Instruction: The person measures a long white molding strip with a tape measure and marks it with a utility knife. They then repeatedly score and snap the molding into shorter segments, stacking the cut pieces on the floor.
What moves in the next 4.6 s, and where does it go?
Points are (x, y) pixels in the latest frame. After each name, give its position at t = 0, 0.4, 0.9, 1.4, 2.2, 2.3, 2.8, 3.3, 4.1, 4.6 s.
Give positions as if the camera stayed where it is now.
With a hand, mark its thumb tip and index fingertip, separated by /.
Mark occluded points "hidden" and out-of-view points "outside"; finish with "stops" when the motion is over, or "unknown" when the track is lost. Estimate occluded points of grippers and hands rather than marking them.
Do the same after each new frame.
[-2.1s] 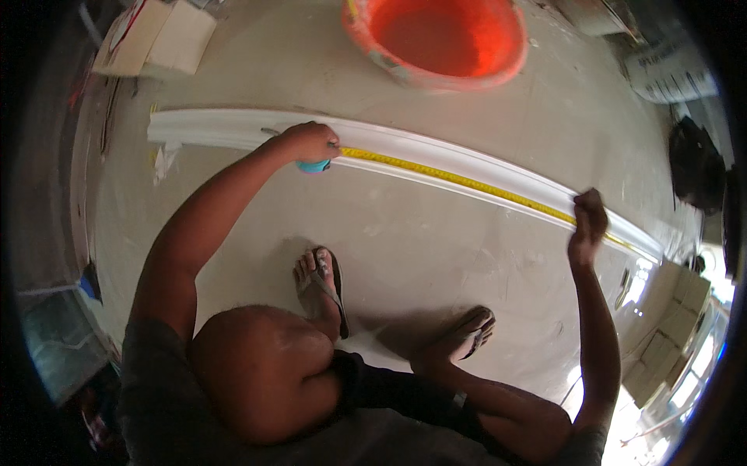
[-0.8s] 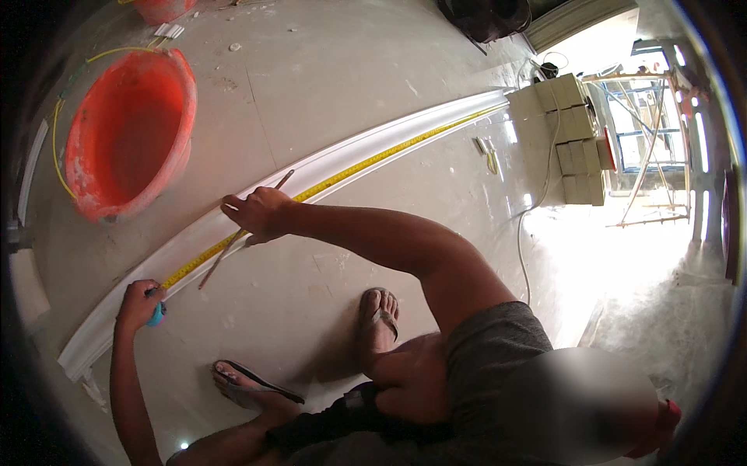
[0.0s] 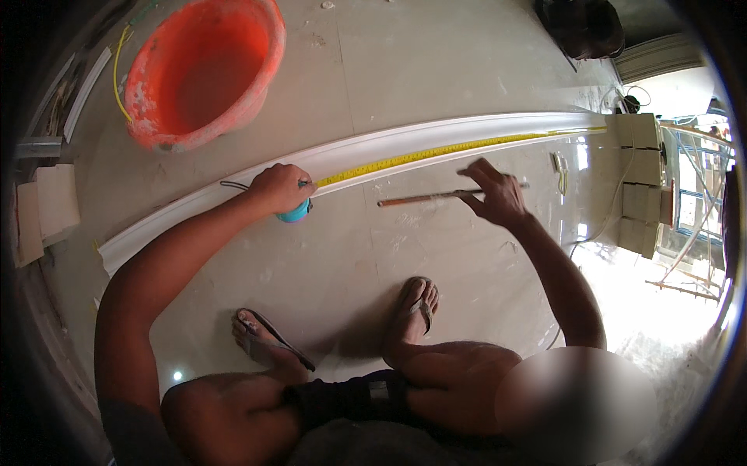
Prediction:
blue tape measure: (294, 211) (290, 212) (288, 212) (289, 211) (288, 211) (289, 211) (288, 209) (306, 243) (322, 217) (324, 212)
hacksaw blade: (449, 195) (446, 201) (450, 210) (404, 212) (383, 215) (384, 215) (384, 215) (382, 214) (392, 190) (398, 182)
left hand: (313, 190)/(304, 188) (308, 189)/(296, 189) (304, 188)/(291, 187) (306, 189)/(296, 188) (306, 189)/(297, 187) (305, 191)/(299, 188) (307, 188)/(296, 187) (319, 222)/(313, 219) (332, 204)/(328, 200) (336, 198)/(328, 194)
right hand: (459, 197)/(462, 172) (450, 219)/(448, 218) (447, 212)/(445, 215) (404, 217)/(410, 217) (383, 222)/(390, 222) (383, 222)/(390, 221) (382, 222)/(389, 223) (381, 221)/(389, 222) (396, 194)/(399, 198) (399, 187)/(404, 191)

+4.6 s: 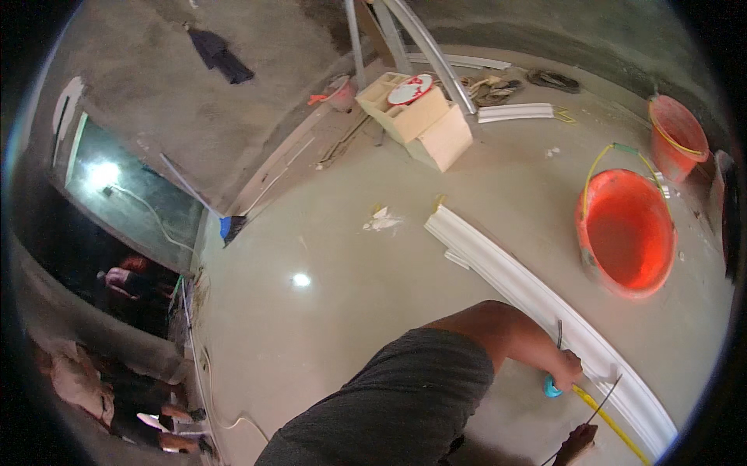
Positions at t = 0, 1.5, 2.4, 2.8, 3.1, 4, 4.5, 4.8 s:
hacksaw blade: (589, 419) (557, 448) (565, 444) (595, 399) (593, 394) stops
left hand: (563, 388)/(562, 380) (546, 411)/(575, 387) (557, 394)/(576, 385) (591, 383)/(622, 355) stops
right hand: (586, 423)/(584, 428) (545, 461)/(543, 461) outside (580, 412)/(583, 415) (578, 409)/(584, 408) (574, 411)/(590, 399) stops

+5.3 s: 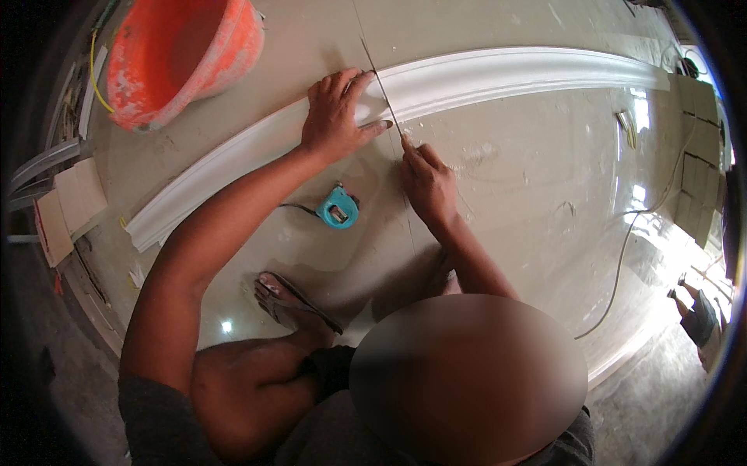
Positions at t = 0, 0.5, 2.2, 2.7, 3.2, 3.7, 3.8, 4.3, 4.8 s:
hacksaw blade: (398, 126) (399, 125) (403, 142) (403, 140) (400, 131) (400, 131) (410, 149) (399, 121) (397, 116)
right hand: (405, 164)/(403, 136) (404, 162)/(404, 135) (410, 177)/(409, 149) (411, 179)/(409, 153) (409, 171)/(407, 145) (407, 170)/(406, 143) (416, 191)/(416, 165) (413, 162)/(408, 129) (413, 168)/(405, 127)

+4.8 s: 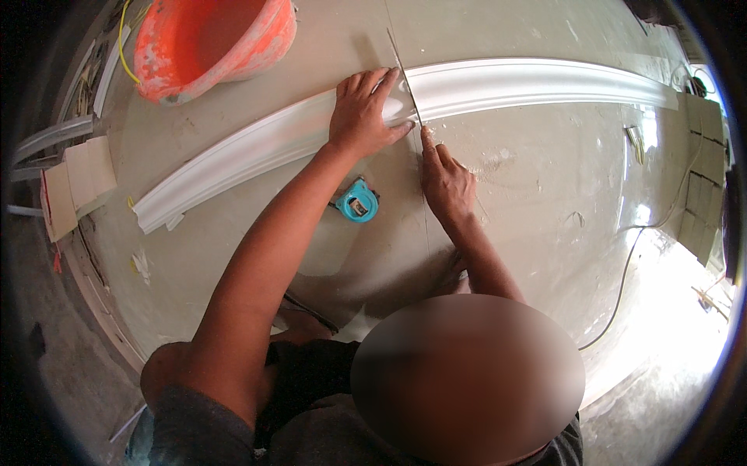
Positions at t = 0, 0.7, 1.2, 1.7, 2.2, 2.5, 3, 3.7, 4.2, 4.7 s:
hacksaw blade: (418, 116) (422, 129) (422, 131) (421, 133) (426, 148) (409, 92) (408, 100) (417, 129) (393, 124) (384, 104)
long white molding strip: (410, 94) (410, 95) (411, 95) (410, 95) (411, 94) (411, 92) (407, 95) (406, 93) (383, 100) (380, 97)
left hand: (405, 122)/(396, 70) (404, 123)/(395, 69) (401, 125)/(394, 69) (401, 124)/(393, 70) (401, 121)/(395, 67) (400, 121)/(395, 68) (397, 123)/(392, 69) (397, 121)/(391, 67) (367, 123)/(367, 74) (364, 124)/(363, 73)
right hand: (431, 168)/(425, 128) (432, 182)/(429, 142) (434, 185)/(428, 146) (430, 183)/(427, 147) (434, 196)/(430, 157) (421, 143)/(416, 104) (423, 149)/(415, 108) (429, 181)/(426, 142) (400, 169)/(401, 134) (388, 149)/(388, 113)

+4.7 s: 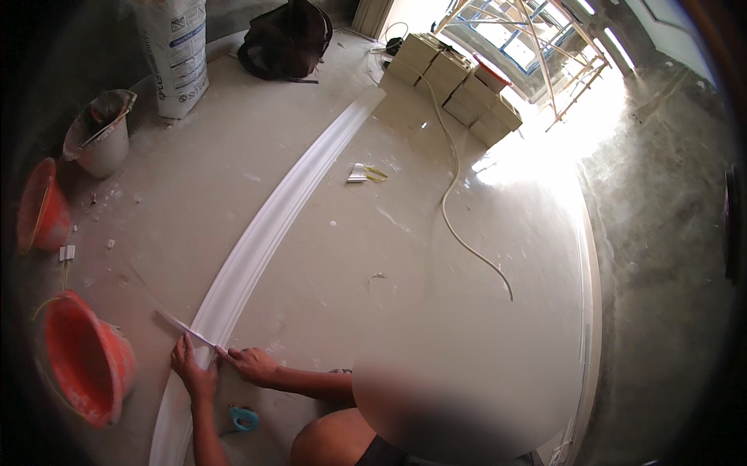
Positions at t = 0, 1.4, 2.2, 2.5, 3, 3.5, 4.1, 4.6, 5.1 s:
hacksaw blade: (210, 343) (220, 334) (216, 333) (254, 347) (235, 339) (228, 338) (262, 349) (232, 351) (219, 345)
long white molding strip: (205, 339) (209, 329) (211, 331) (216, 327) (214, 329) (211, 329) (215, 326) (212, 339) (209, 338)
left hand: (214, 362)/(183, 334) (227, 351)/(192, 324) (228, 349)/(192, 323) (232, 350)/(193, 322) (229, 348)/(192, 321) (226, 349)/(190, 321) (229, 347)/(192, 319) (223, 361)/(189, 332) (220, 359)/(186, 331)
right hand: (239, 365)/(217, 345) (260, 357)/(231, 338) (250, 350)/(222, 332) (294, 367)/(264, 351) (273, 361)/(244, 343) (263, 358)/(233, 340) (295, 374)/(269, 360) (264, 371)/(240, 351) (254, 369)/(229, 350)

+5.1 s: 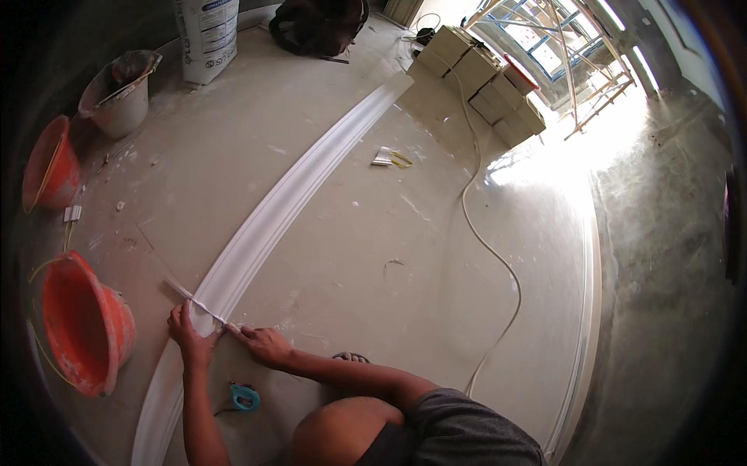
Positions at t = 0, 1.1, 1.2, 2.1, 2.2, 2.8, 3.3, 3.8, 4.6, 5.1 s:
hacksaw blade: (219, 319) (250, 329) (257, 334) (256, 341) (258, 335) (253, 373) (259, 346) (245, 373) (290, 381) (287, 380)
long white molding strip: (210, 311) (206, 299) (205, 299) (197, 304) (201, 294) (191, 337) (201, 306) (185, 332) (216, 345) (214, 337)
left hand: (218, 334)/(187, 302) (222, 322)/(184, 291) (219, 323)/(182, 291) (208, 327)/(168, 290) (209, 328)/(171, 284) (206, 361)/(169, 318) (206, 338)/(175, 304) (191, 360)/(160, 324) (222, 374)/(186, 337) (222, 361)/(218, 346)
right hand: (253, 347)/(229, 325) (289, 354)/(264, 334) (294, 359)/(269, 339) (290, 357)/(271, 344) (290, 357)/(275, 343) (281, 379)/(276, 376) (278, 360)/(283, 357) (272, 391)/(275, 386) (316, 393)/(321, 391) (305, 393)/(310, 391)

